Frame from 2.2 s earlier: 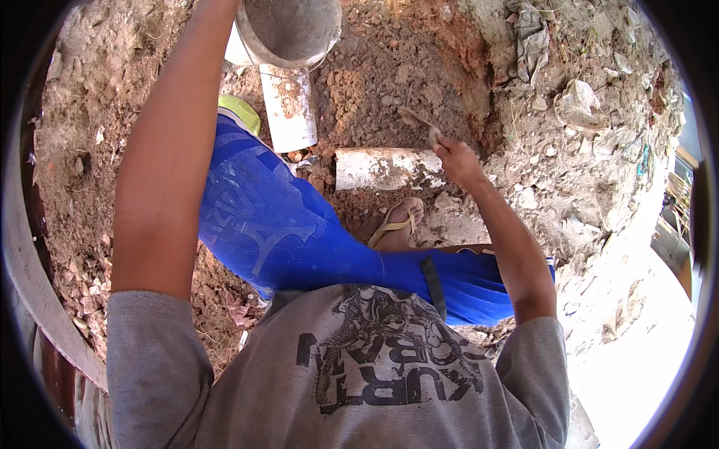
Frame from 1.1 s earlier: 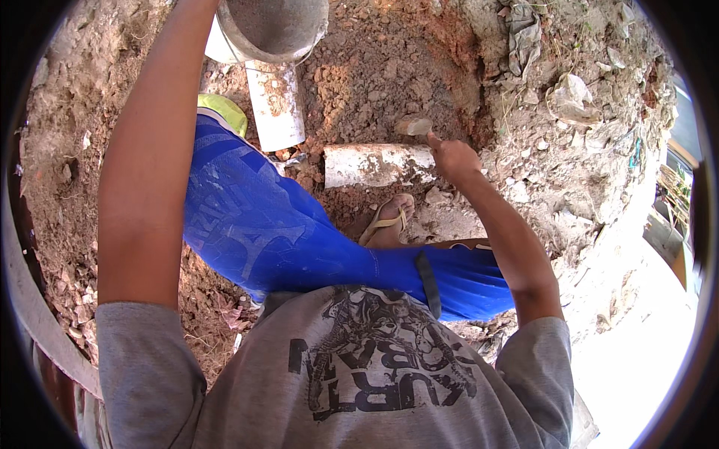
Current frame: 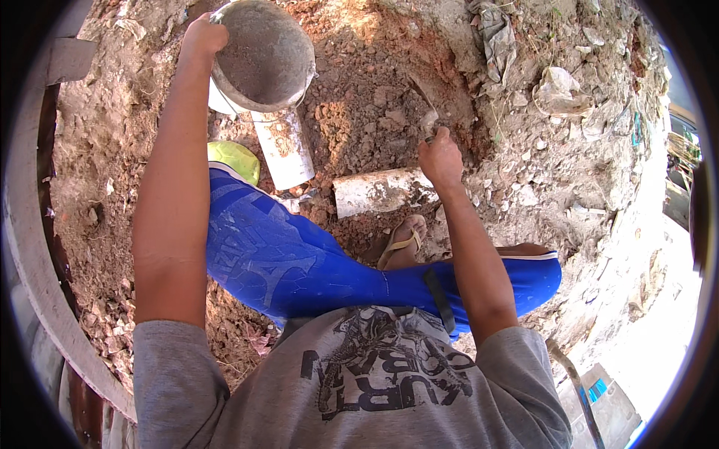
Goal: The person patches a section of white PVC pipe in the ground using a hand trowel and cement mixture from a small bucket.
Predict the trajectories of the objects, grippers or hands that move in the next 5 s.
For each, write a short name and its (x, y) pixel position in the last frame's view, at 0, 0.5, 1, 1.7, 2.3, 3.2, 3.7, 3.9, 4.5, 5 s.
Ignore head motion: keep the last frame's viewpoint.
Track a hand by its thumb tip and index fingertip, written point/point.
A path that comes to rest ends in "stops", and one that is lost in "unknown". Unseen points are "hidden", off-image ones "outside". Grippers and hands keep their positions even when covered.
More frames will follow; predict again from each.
small cement-stained white bucket: (261, 56) (268, 62) (266, 62) (262, 64) (277, 67) (251, 65) (263, 63) (257, 62) (238, 61) (243, 61)
metal hand trowel: (428, 111) (339, 153) (339, 137) (331, 133) (322, 153) (310, 114) (317, 135) (320, 134) (308, 111) (306, 102)
left hand: (219, 36)/(216, 17) (216, 33)/(210, 16) (217, 34)/(212, 11) (216, 37)/(210, 13) (223, 35)/(220, 40) (201, 49)/(194, 27) (213, 39)/(203, 17) (213, 39)/(207, 19) (196, 52)/(196, 33) (201, 47)/(201, 27)
right hand: (422, 142)/(436, 139) (366, 172)/(370, 150) (366, 156)/(361, 137) (352, 148)/(352, 135) (342, 156)/(338, 147) (329, 129)/(333, 112) (337, 147)/(337, 131) (347, 145)/(342, 131) (328, 122)/(329, 114) (333, 108)/(331, 101)

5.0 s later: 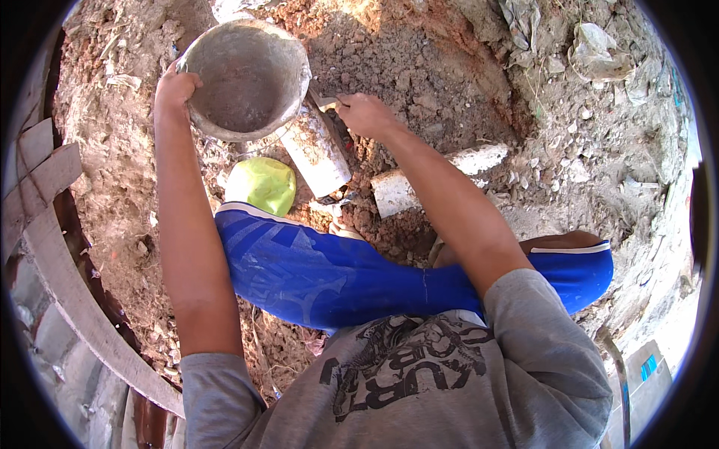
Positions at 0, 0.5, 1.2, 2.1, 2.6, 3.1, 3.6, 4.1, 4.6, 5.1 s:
small cement-stained white bucket: (245, 80) (237, 84) (250, 81) (259, 78) (257, 75) (268, 72) (263, 75) (268, 72) (240, 88) (267, 76)
metal hand trowel: (320, 106) (369, 76) (371, 79) (348, 130) (345, 129) (353, 131) (356, 150) (358, 156) (338, 160) (360, 156)
left hand: (196, 81)/(190, 60) (191, 83)/(188, 65) (196, 81)/(188, 58) (206, 71)/(197, 48) (200, 70)/(182, 51) (210, 62)/(200, 41) (209, 67)/(199, 45) (210, 64)/(197, 42) (197, 66)/(195, 53) (208, 65)/(199, 44)
right hand: (349, 106)/(348, 98) (387, 103)/(393, 85) (384, 105)/(390, 88) (370, 136)/(382, 128) (369, 139)/(377, 129) (383, 140)/(389, 125) (388, 147)/(391, 133) (383, 161)/(389, 149) (384, 173)/(392, 161) (396, 170)/(395, 160)

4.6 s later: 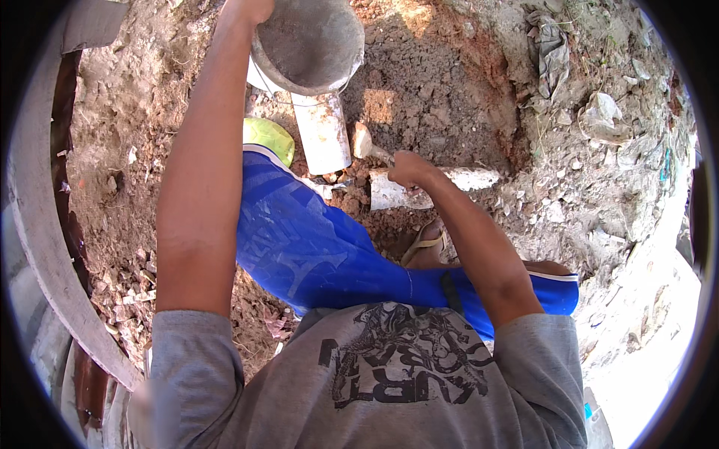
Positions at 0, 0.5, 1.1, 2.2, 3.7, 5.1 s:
small cement-stained white bucket: (307, 44) (336, 45) (341, 47) (321, 53) (328, 60) (350, 64)
metal hand trowel: (366, 145) (385, 150) (387, 136) (391, 170) (374, 212) (368, 196)
left hand: (280, 6)/outside (291, 9)/outside outside (271, 7)/outside (274, 8)/(276, 5) outside/(332, 2)
right hand: (404, 172)/(412, 165) (414, 174)/(414, 166) (413, 143)/(422, 157) (409, 176)/(420, 176) (378, 219)/(374, 227) (371, 219)/(373, 215)

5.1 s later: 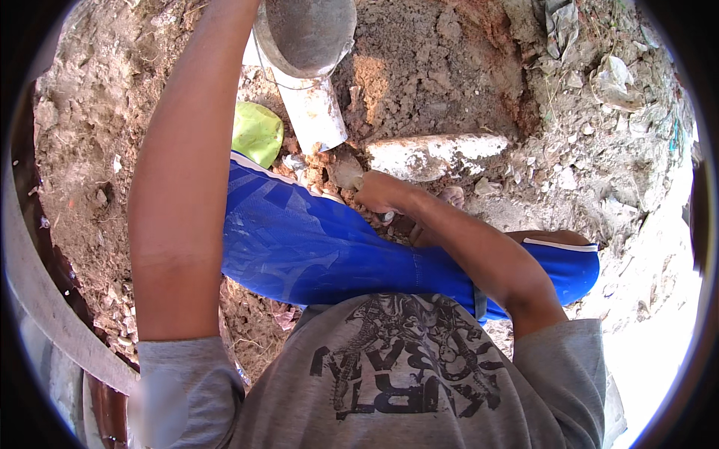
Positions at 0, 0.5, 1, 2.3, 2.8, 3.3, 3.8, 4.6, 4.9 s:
small cement-stained white bucket: (302, 31) (293, 31) (301, 29) (294, 17) (286, 11) (297, 17) (296, 16) (304, 20) (356, 69)
metal hand trowel: (349, 174) (357, 175) (347, 166) (358, 145) (385, 124) (403, 92) (387, 108) (434, 34) (437, 47)
left hand: outside outside outside outside outside outside outside outside (315, 44)/(310, 19)
right hand: (358, 200)/(359, 194) (384, 213)/(386, 192) (361, 202)/(360, 187) (396, 187)/(404, 164) (417, 130)/(427, 124) (431, 98)/(446, 94) (413, 107)/(428, 100) (464, 58)/(475, 53) (463, 67)/(471, 73)

